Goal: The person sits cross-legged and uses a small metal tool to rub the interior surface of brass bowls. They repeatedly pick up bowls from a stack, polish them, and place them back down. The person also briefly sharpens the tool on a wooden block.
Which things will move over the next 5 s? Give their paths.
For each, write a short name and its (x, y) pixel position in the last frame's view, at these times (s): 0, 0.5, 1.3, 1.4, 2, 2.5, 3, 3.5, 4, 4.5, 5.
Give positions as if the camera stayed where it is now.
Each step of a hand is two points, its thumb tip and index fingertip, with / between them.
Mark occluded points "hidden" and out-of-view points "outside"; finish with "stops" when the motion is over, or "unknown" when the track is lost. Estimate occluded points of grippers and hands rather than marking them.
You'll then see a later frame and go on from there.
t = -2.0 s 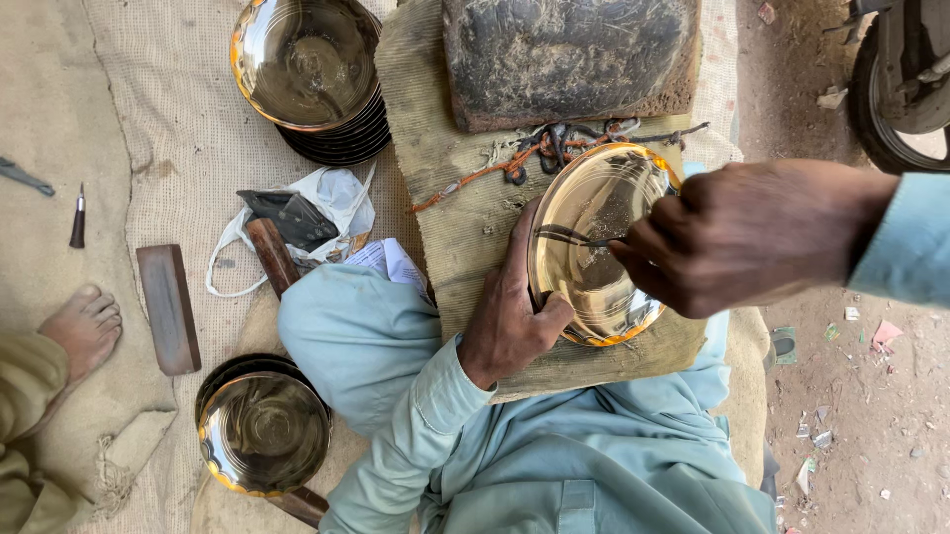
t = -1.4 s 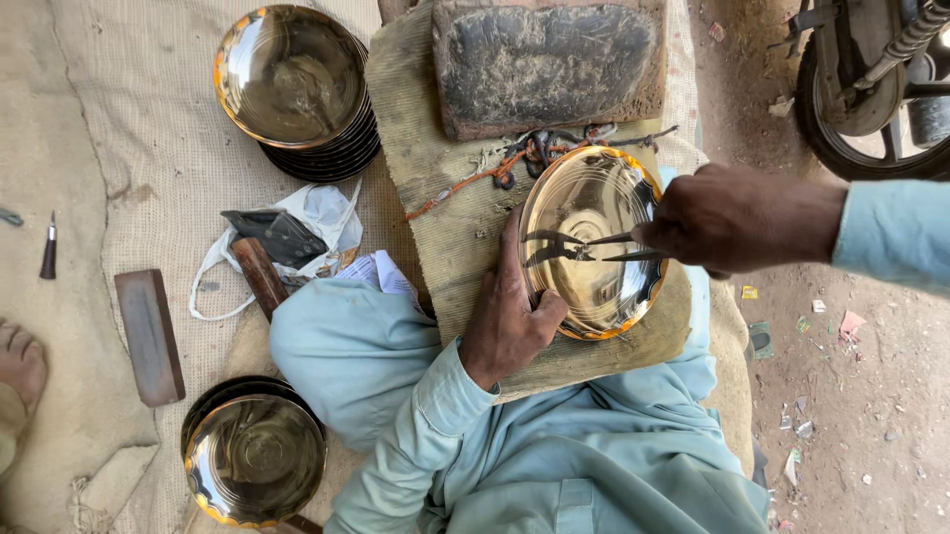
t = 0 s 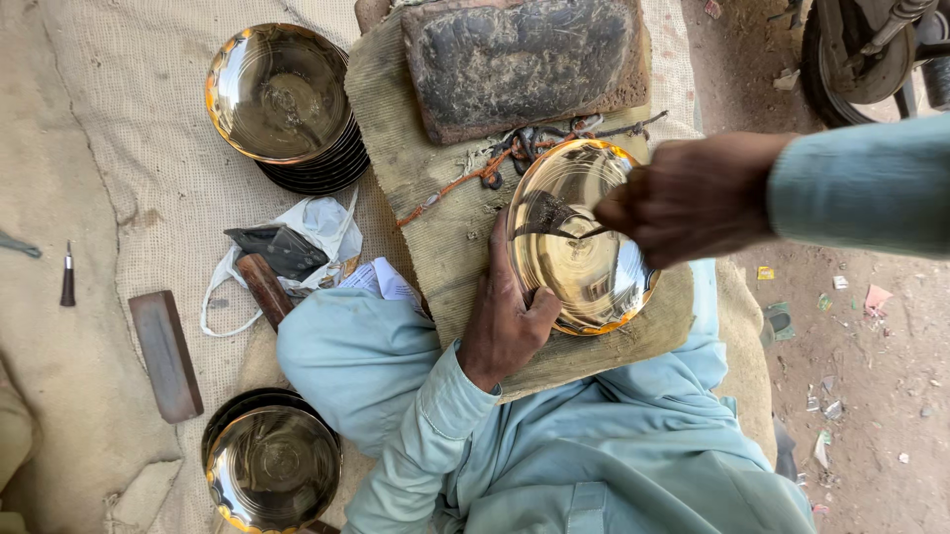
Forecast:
metal divider tool: (600, 230) (694, 243) (684, 296) (697, 299) (719, 258) (666, 274) (621, 267) (614, 266) (593, 245) (538, 253) (592, 234)
shiny brass bowl: (583, 237) (334, 328) (261, 465) stops
shiny brass bowl: (279, 93) (279, 93) (279, 93) (271, 46) (342, 155) (640, 217) (599, 224) (581, 230) (576, 236) (566, 243) (553, 252)
left hand: (546, 290)/(507, 203) (327, 409)/(289, 383) (237, 162)/(180, 173) (247, 122)/(200, 133) (212, 300)/(142, 251) (511, 289)/(475, 208) (510, 294)/(482, 219) (511, 295)/(481, 220) (517, 294)/(486, 214) stops
right hand: (676, 225)/(695, 193) (655, 278)/(618, 256) (681, 331)/(660, 277) (702, 335)/(680, 269) (722, 281)/(707, 254) (665, 306)/(656, 249) (617, 303)/(605, 239) (617, 301)/(604, 242) (636, 274)/(589, 238) (611, 245)/(626, 222) (611, 275)/(591, 224)

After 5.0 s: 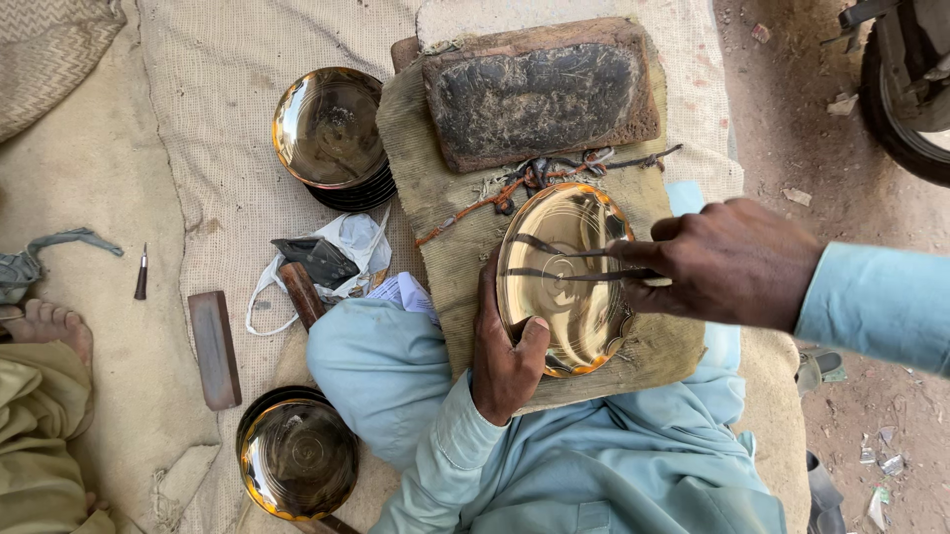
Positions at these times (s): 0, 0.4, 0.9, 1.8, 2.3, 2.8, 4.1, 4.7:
metal divider tool: (616, 264) (604, 301) (601, 298) (594, 272) (644, 296) (681, 316) (676, 294) (628, 285)
shiny brass bowl: (566, 279) (566, 284) (573, 283) (575, 280) (282, 473) stops
shiny brass bowl: (331, 128) (331, 128) (331, 128) (331, 128) (331, 128) (331, 128) (533, 271) (562, 268)
left hand: (536, 322)/(517, 244) (535, 326)/(517, 244) (542, 324)/(523, 242) (539, 320)/(520, 240) (217, 487)/(212, 474) (260, 347)/(208, 353) (471, 279)/(469, 239) (518, 313)/(502, 239)
right hand: (631, 304)/(617, 254) (613, 291)/(657, 324) (622, 317)/(572, 291) (666, 281)/(655, 246) (678, 334)/(603, 315) (696, 352)/(645, 314) (672, 325)/(657, 271) (625, 321)/(616, 259)

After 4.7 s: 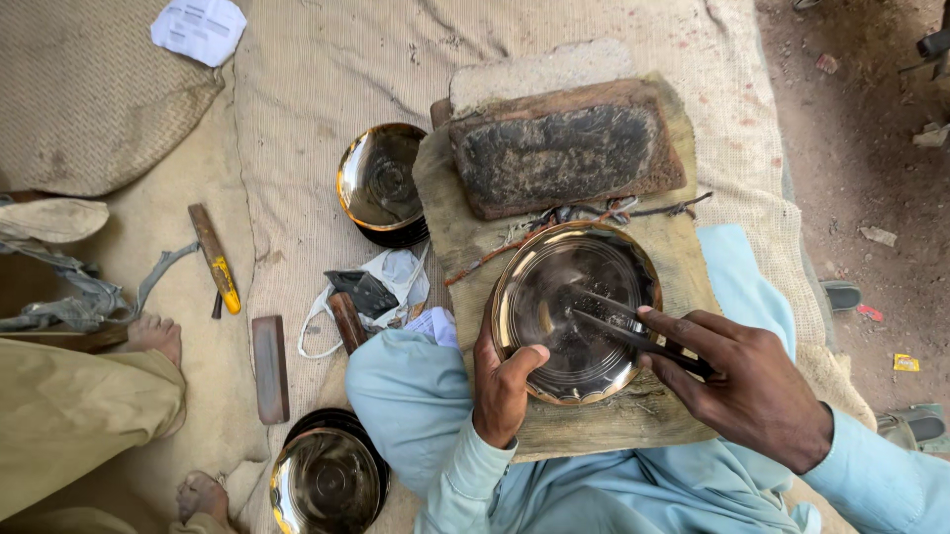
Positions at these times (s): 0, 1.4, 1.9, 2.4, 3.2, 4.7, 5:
metal divider tool: (646, 329) (560, 316) (606, 292) (610, 319) (599, 328) (645, 351) (684, 362)
shiny brass bowl: (576, 311) (561, 312) (566, 313) (570, 314) (567, 308) (313, 469) (313, 469)
left hand: (535, 352)/(524, 279) (537, 353)/(521, 273) (534, 355)/(519, 275) (536, 360)/(526, 277) (534, 353)/(516, 271) (311, 362)/(267, 364) (373, 194)/(328, 201)
right hand: (642, 366)/(634, 303) (640, 308)/(645, 287) (633, 318)/(605, 270) (620, 322)/(644, 324) (642, 380)/(588, 332) (662, 394)/(625, 349) (687, 410)/(664, 354)

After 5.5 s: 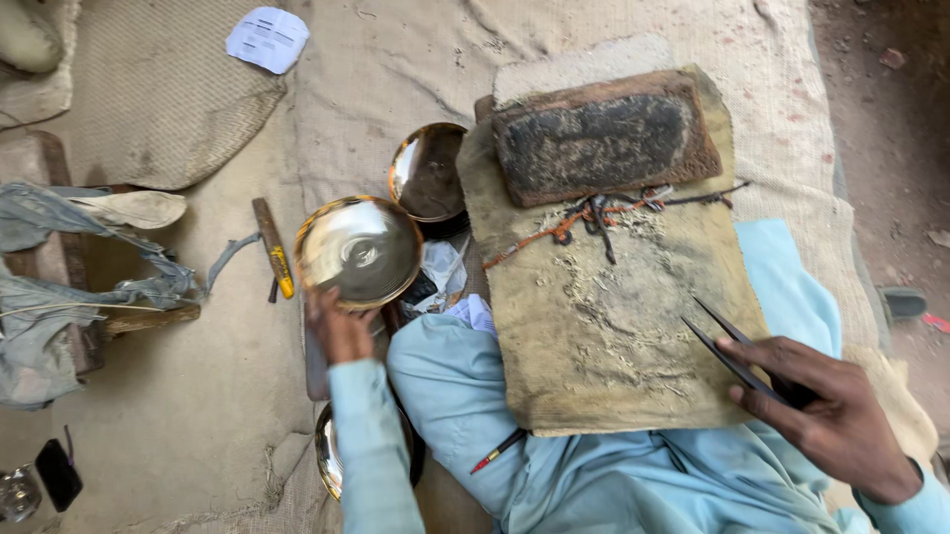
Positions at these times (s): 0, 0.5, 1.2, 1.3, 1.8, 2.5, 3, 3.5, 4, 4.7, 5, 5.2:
metal divider tool: (739, 356) (755, 353) (710, 343) (712, 344) (712, 347) (644, 310) (648, 275) (698, 288) (686, 309) (653, 301) (663, 312) (686, 313)
shiny brass bowl: (358, 252) (601, 298) (650, 298) (650, 299) (649, 304) (623, 303) (620, 288) (624, 285) stops
left hand: (336, 289)/(311, 270) (548, 312)/(533, 259) (600, 352)/(578, 268) (600, 354)/(576, 268) (602, 360)/(578, 272) (601, 363)/(572, 265) (597, 351)/(563, 261) (597, 348)/(563, 255) (598, 351)/(565, 257) (602, 347)/(566, 257) stops
right hand: (738, 397)/(725, 342) (742, 390)/(754, 326) (704, 375)/(708, 319) (707, 375)/(712, 320) (716, 381)/(710, 322) (718, 316)/(717, 296) (698, 275)/(674, 257) (719, 324)/(721, 279) (692, 298)/(734, 324) (663, 322)/(640, 295) (701, 364)/(657, 309) (738, 345)/(680, 312)

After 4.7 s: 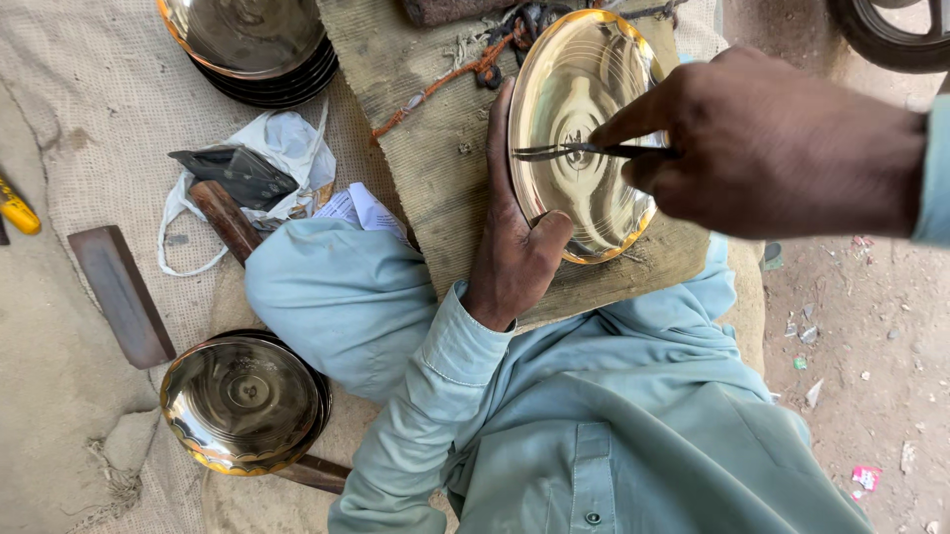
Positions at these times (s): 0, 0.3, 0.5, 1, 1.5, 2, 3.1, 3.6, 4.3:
metal divider tool: (631, 150) (629, 164) (646, 164) (539, 154) (641, 200) (641, 168) (647, 155) (687, 178) (669, 167)
shiny brass bowl: (586, 136) (584, 133) (589, 131) (576, 162) (225, 426) (247, 409) stops
shiny brass bowl: (240, 21) (240, 21) (240, 21) (240, 21) (240, 21) (240, 21) (151, 83) (614, 108) (606, 126)
left hand: (560, 220)/(506, 100) (557, 218)/(503, 97) (559, 216)/(504, 94) (527, 227)/(466, 117) (157, 473)/(147, 453) (168, 351)/(99, 371) (148, 219)/(105, 182) (519, 179)/(515, 122) (539, 198)/(515, 106)
right hand: (654, 174)/(606, 145) (682, 219)/(617, 162) (706, 191)/(637, 163) (635, 159)/(646, 136) (645, 239)/(610, 200) (627, 219)/(632, 163) (632, 204)/(640, 146) (678, 212)/(687, 145) (669, 207)/(662, 129)

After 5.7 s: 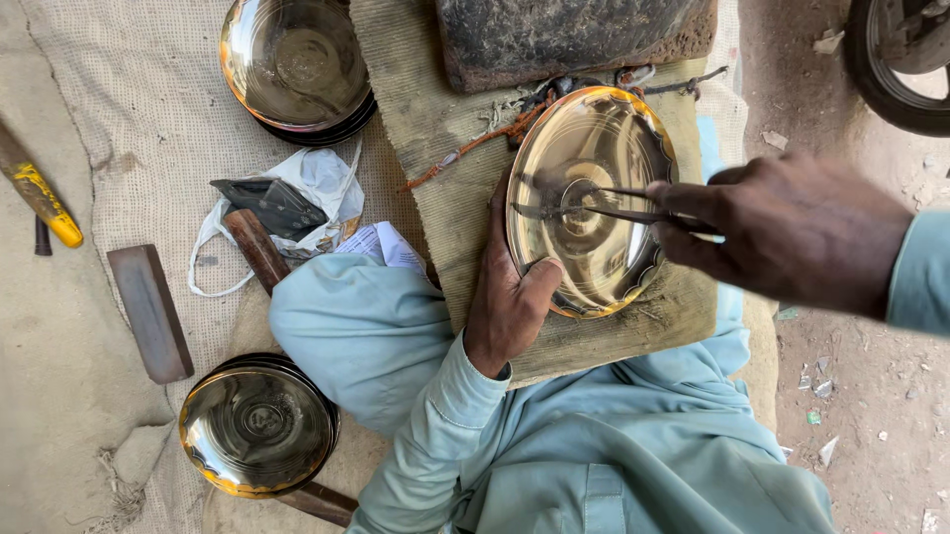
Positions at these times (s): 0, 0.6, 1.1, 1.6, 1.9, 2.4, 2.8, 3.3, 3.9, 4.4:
metal divider tool: (650, 208) (614, 225) (611, 221) (595, 201) (601, 239) (641, 304) (657, 284) (664, 255) (719, 238) (664, 253)
shiny brass bowl: (591, 202) (585, 204) (589, 199) (595, 210) (547, 312) (235, 452) (264, 484) stops
shiny brass bowl: (298, 55) (298, 55) (298, 55) (298, 55) (298, 55) (298, 55) (298, 55) (291, 64) (657, 183) (677, 210)
left hand: (553, 264)/(531, 171) (558, 255)/(533, 164) (555, 259)/(530, 166) (550, 268)/(529, 180) (396, 301)/(377, 247) (208, 485)/(174, 492) (257, 189)/(189, 193) (239, 128)/(200, 114) (472, 262)/(451, 180) (543, 281)/(533, 207)
right hand: (674, 243)/(671, 213) (657, 239)/(608, 192) (647, 279)/(603, 224) (683, 180)/(676, 153) (701, 263)/(642, 248) (661, 336)/(621, 302) (651, 321)/(638, 273) (655, 299)/(651, 249) (704, 283)/(717, 209) (658, 288)/(654, 215)

